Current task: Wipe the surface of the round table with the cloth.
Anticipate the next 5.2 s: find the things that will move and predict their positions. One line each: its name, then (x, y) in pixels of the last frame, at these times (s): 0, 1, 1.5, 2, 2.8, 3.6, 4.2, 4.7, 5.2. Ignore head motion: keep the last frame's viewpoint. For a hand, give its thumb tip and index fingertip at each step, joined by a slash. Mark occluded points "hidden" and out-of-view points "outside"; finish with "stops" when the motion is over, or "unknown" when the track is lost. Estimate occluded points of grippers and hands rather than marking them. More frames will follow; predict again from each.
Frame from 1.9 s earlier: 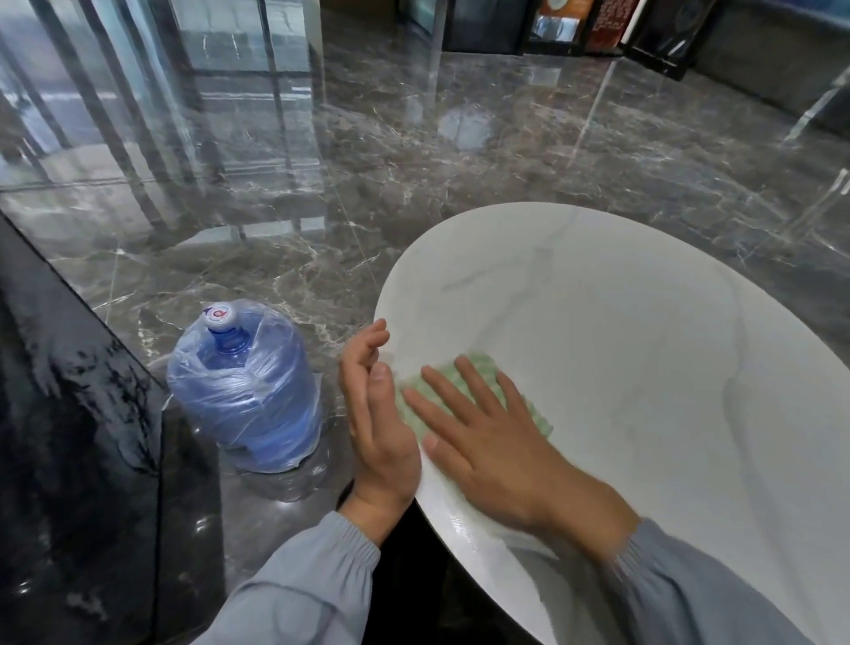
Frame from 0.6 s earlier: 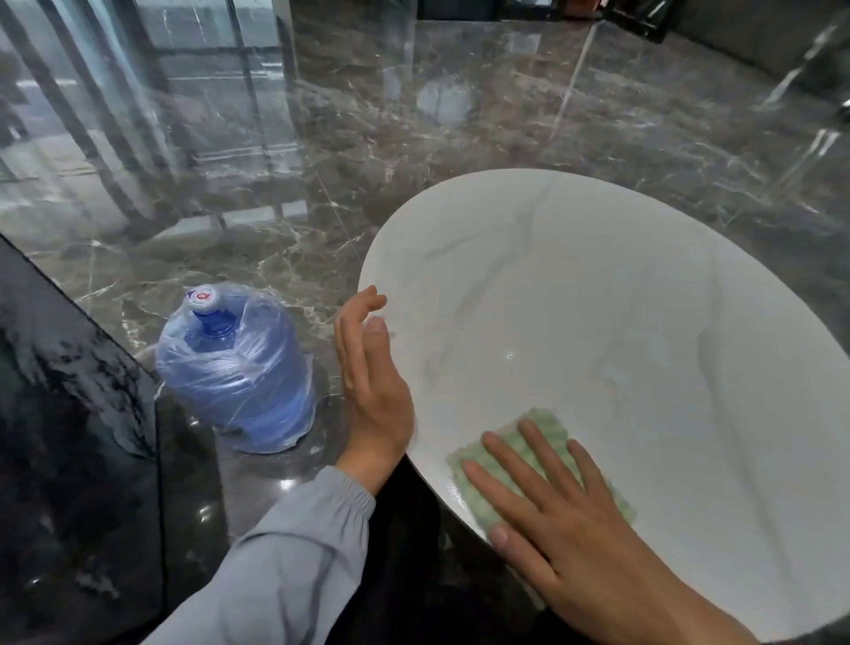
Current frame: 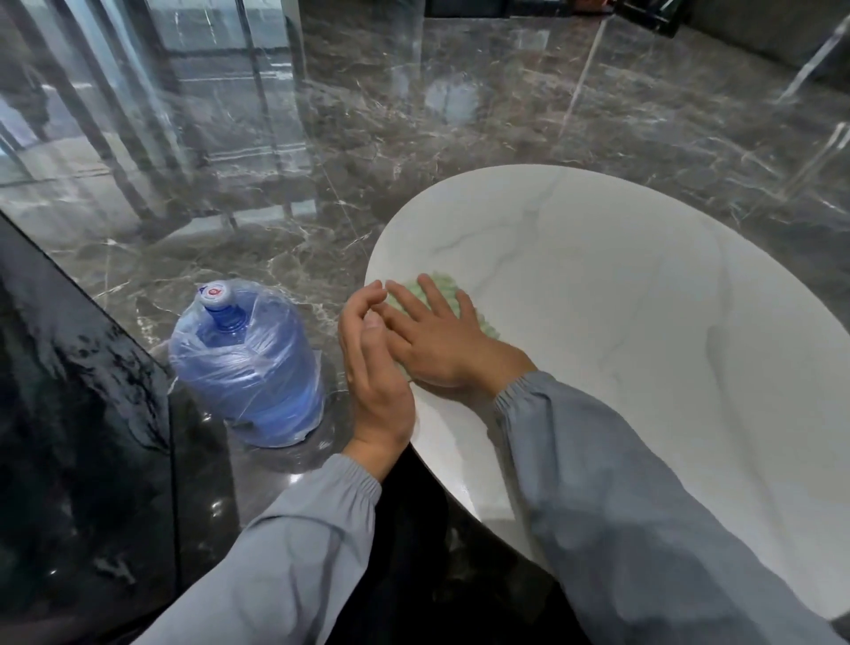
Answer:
green checked cloth: (442, 314) (484, 382) (429, 253) (540, 336) (491, 274) (479, 244) (647, 246) (439, 213) (436, 200)
left hand: (366, 316)/(382, 291) (368, 316)/(387, 291) (413, 310)/(408, 291) (453, 295)/(443, 289) (451, 311)/(439, 304) (443, 303)/(437, 292) (442, 295)/(436, 284) (437, 298)/(432, 287) (434, 297)/(427, 286)
right hand: (384, 330)/(371, 298) (439, 405)/(418, 357) (390, 264)/(380, 233) (502, 354)/(483, 313) (456, 279)/(444, 248) (444, 243)/(441, 219) (618, 243)/(623, 225) (407, 224)/(396, 201) (411, 209)/(398, 195)

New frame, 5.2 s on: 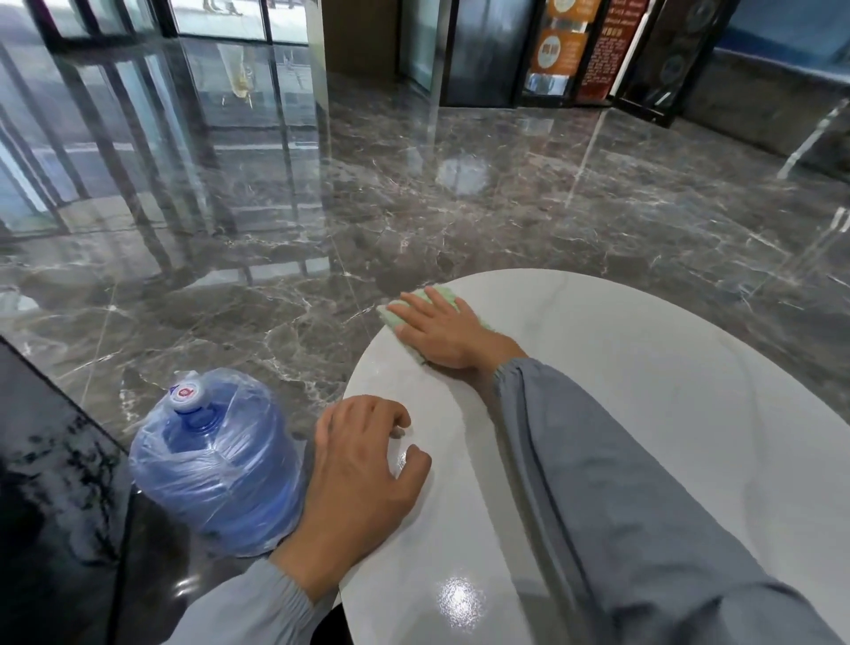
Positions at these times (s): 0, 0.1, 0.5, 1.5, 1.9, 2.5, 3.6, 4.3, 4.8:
green checked cloth: (428, 313) (436, 306) (395, 377) (406, 366) (478, 314) (773, 394) (754, 362) (552, 283) (710, 331)
left hand: (412, 448)/(405, 432) (410, 448)/(401, 428) (386, 429)/(381, 414) (401, 430)/(391, 424) (442, 407)/(430, 381) (457, 406)/(449, 379) (487, 381)/(490, 358) stops
right hand: (399, 324)/(388, 304) (402, 312)/(396, 299) (369, 434)/(338, 393) (378, 391)/(354, 360) (448, 313)/(440, 290) (736, 386)/(738, 363) (723, 353)/(724, 336) (532, 276)/(524, 265) (684, 310)/(689, 314)

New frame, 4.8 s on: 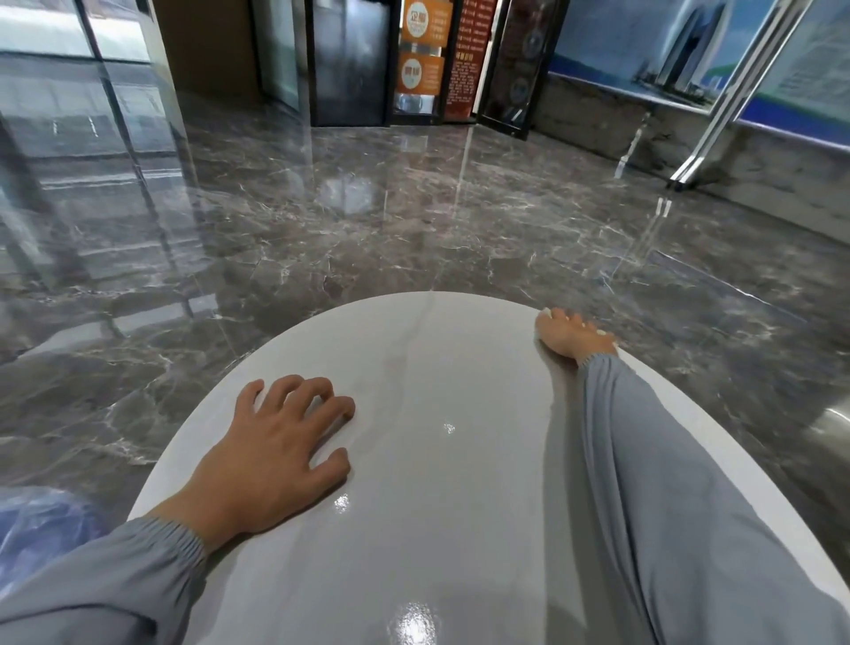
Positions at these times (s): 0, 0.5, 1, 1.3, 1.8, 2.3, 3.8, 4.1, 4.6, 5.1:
green checked cloth: (572, 331) (323, 325) (571, 333) (600, 345) (316, 326) (530, 328) outside outside outside outside
left hand: (342, 448)/(348, 415) (342, 451)/(345, 416) (342, 449)/(348, 414) (342, 448)/(349, 411) (344, 451)/(346, 417) (341, 451)/(348, 415) outside outside outside outside
right hand: (546, 315)/(553, 317) (280, 334)/(280, 316) (546, 323)/(550, 312) (575, 331)/(578, 322) (280, 336)/(275, 317) (504, 319)/(509, 307) outside/(775, 596) outside outside outside

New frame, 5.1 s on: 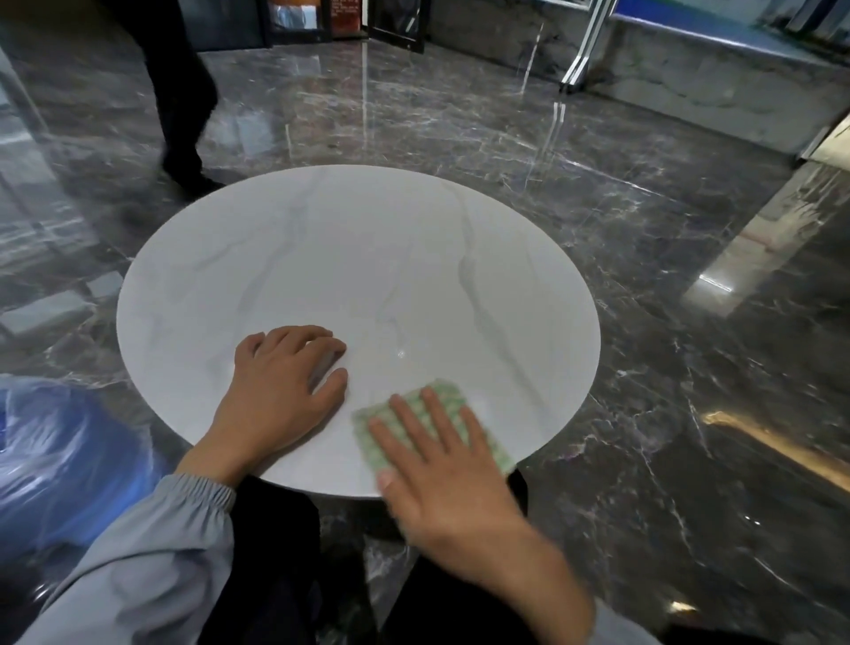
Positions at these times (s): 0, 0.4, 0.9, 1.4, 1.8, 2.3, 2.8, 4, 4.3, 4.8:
green checked cloth: (429, 439) (508, 398) (429, 427) (427, 418) (511, 340) (414, 403) (399, 402) (453, 344) (393, 414) (400, 367)
left hand: (338, 370)/(341, 353) (334, 367)/(341, 350) (334, 366)/(341, 351) (332, 365)/(340, 351) (329, 361)/(338, 349) (322, 353)/(332, 342) (327, 358)/(333, 346) (307, 343)/(318, 331) stops
right hand: (384, 471)/(372, 414) (480, 397)/(469, 355) (394, 434)/(382, 384) (388, 438)/(371, 386) (484, 342)/(478, 307) (394, 429)/(375, 378) (359, 442)/(337, 390) (419, 344)/(411, 312) (359, 449)/(330, 406) (362, 388)/(347, 348)

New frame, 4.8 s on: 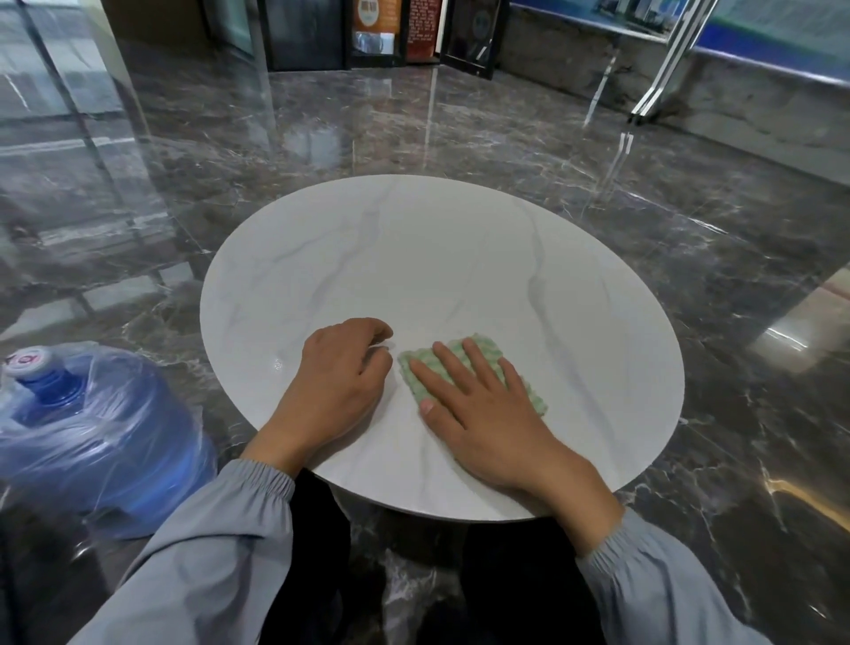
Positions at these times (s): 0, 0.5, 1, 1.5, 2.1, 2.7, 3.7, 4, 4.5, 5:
green checked cloth: (469, 382) (461, 449) (437, 460) (432, 439) (403, 453) (417, 459) (278, 350) (276, 334) (248, 297) (345, 401)
left hand: (380, 348)/(390, 335) (382, 355)/(393, 343) (406, 371)/(411, 358) (482, 462)/(469, 415) (455, 483)/(446, 414) (482, 489)/(467, 424) (324, 347)/(317, 305) (322, 337)/(317, 299) (288, 295)/(283, 263) (382, 414)/(395, 355)
right hand: (428, 399)/(415, 354) (410, 482)/(394, 420) (427, 446)/(433, 384) (513, 421)/(499, 388) (502, 422)/(498, 392) (501, 424)/(497, 394) (430, 407)/(433, 374) (421, 415)/(431, 381) (419, 416)/(428, 385) (425, 407)/(427, 377)

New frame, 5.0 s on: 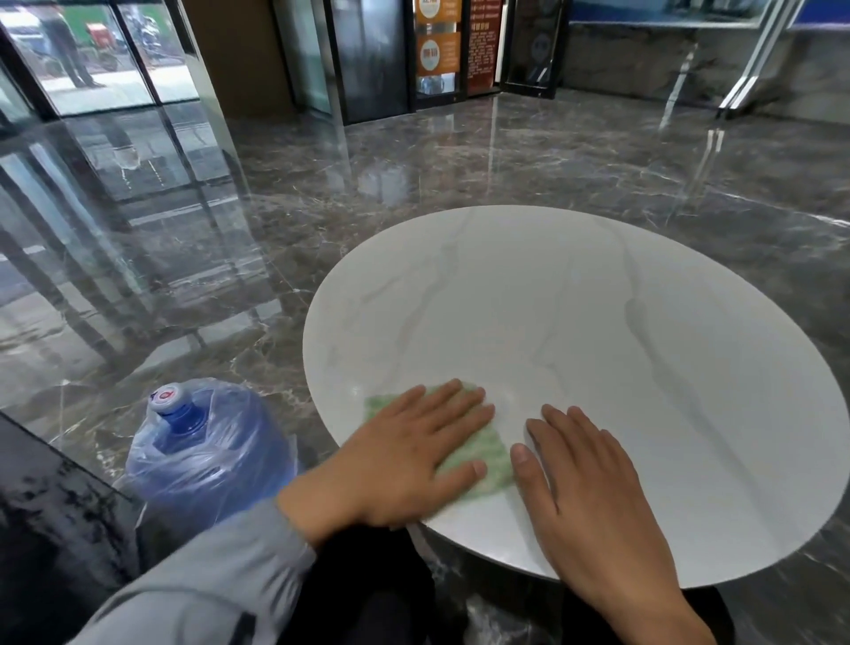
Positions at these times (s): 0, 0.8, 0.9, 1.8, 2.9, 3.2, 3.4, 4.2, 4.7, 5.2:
green checked cloth: (441, 443) (439, 453) (409, 405) (448, 411) (388, 322) (519, 395) (524, 409) (547, 411) (555, 420) (519, 360)
left hand: (480, 458)/(489, 394) (476, 472)/(489, 405) (448, 414)/(453, 361) (483, 430)/(496, 372) (427, 322)/(416, 292) (575, 439)/(583, 379) (567, 451)/(583, 390) (593, 455)/(604, 391) (469, 401)/(456, 377) (447, 397)/(441, 386)
right hand: (530, 455)/(524, 418) (531, 457)/(525, 409) (531, 458)/(524, 412) (537, 454)/(526, 405) (531, 453)/(526, 423) (556, 440)/(576, 387) (572, 438)/(583, 385) (599, 437)/(601, 394) (513, 416)/(509, 369) (479, 360)/(476, 327)

